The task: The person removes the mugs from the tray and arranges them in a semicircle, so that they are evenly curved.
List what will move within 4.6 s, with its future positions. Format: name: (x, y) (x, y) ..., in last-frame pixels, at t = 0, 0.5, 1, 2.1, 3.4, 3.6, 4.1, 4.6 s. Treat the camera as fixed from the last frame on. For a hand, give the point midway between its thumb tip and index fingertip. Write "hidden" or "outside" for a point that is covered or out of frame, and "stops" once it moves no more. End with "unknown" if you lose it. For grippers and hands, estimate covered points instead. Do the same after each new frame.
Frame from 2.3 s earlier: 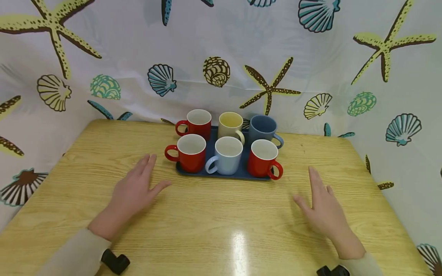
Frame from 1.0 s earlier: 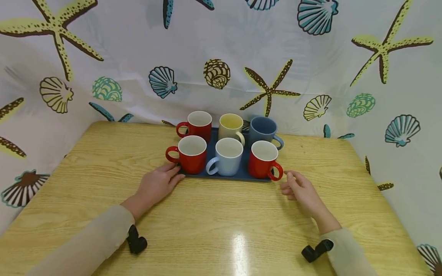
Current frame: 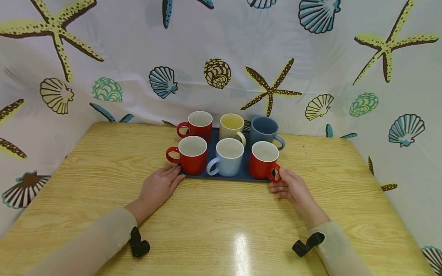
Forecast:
red mug with white interior: (263, 160) (266, 160) (275, 169) (283, 220) (278, 256) (276, 260) stops
right hand: (260, 166) (264, 169) (274, 178) (294, 222) (289, 249) (286, 250) (285, 251) (290, 240)

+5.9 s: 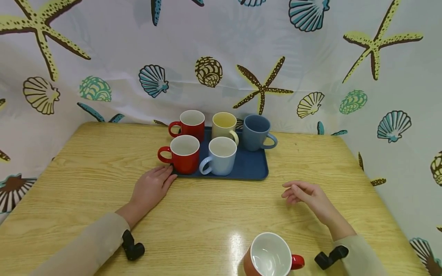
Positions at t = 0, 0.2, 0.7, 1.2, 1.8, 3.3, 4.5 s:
dark blue mug: (256, 133) (256, 133) (256, 133) (256, 133) (256, 133) (266, 142) (262, 181)
right hand: (269, 181) (267, 172) (263, 153) (261, 143) (256, 140) (266, 151) (270, 186)

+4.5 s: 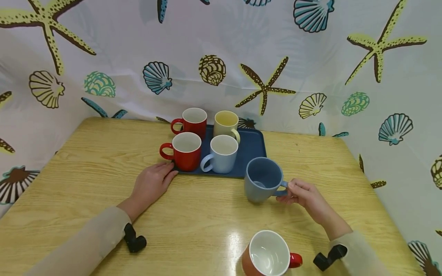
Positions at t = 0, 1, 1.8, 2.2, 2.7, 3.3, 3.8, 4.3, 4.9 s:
dark blue mug: (262, 180) (253, 209) (257, 212) stops
right hand: (270, 185) (264, 206) (266, 211) (264, 211) (264, 199) (260, 183) (253, 158) (241, 144) (231, 138)

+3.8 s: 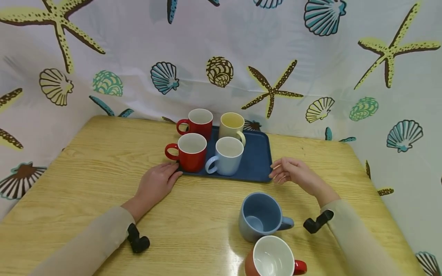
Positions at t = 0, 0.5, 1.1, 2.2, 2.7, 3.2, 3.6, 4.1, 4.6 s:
pale yellow mug: (231, 126) (231, 126) (231, 126) (234, 127) (239, 134) (247, 142) (252, 148) (259, 153) (260, 163)
right hand: (258, 161) (246, 146) (236, 139) (230, 142) (237, 145) (244, 149) (251, 154) (259, 159) (264, 168)

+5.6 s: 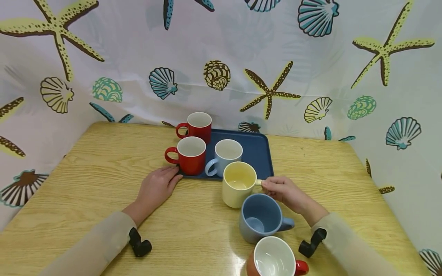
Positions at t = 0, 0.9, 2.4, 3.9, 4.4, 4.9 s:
pale yellow mug: (239, 184) (234, 194) stops
right hand: (249, 183) (243, 189) (252, 176) (249, 173) stops

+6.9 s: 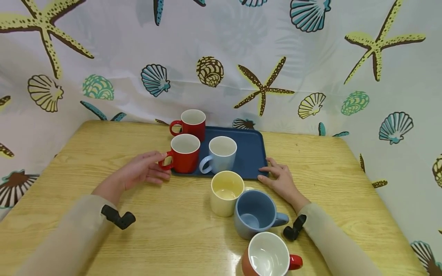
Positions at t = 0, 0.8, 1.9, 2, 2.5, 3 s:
red mug with white interior: (184, 153) (185, 153) (178, 170) (179, 173) (191, 182) (196, 182)
left hand: (162, 154) (161, 157) (149, 172) (150, 174) (161, 180) (165, 181)

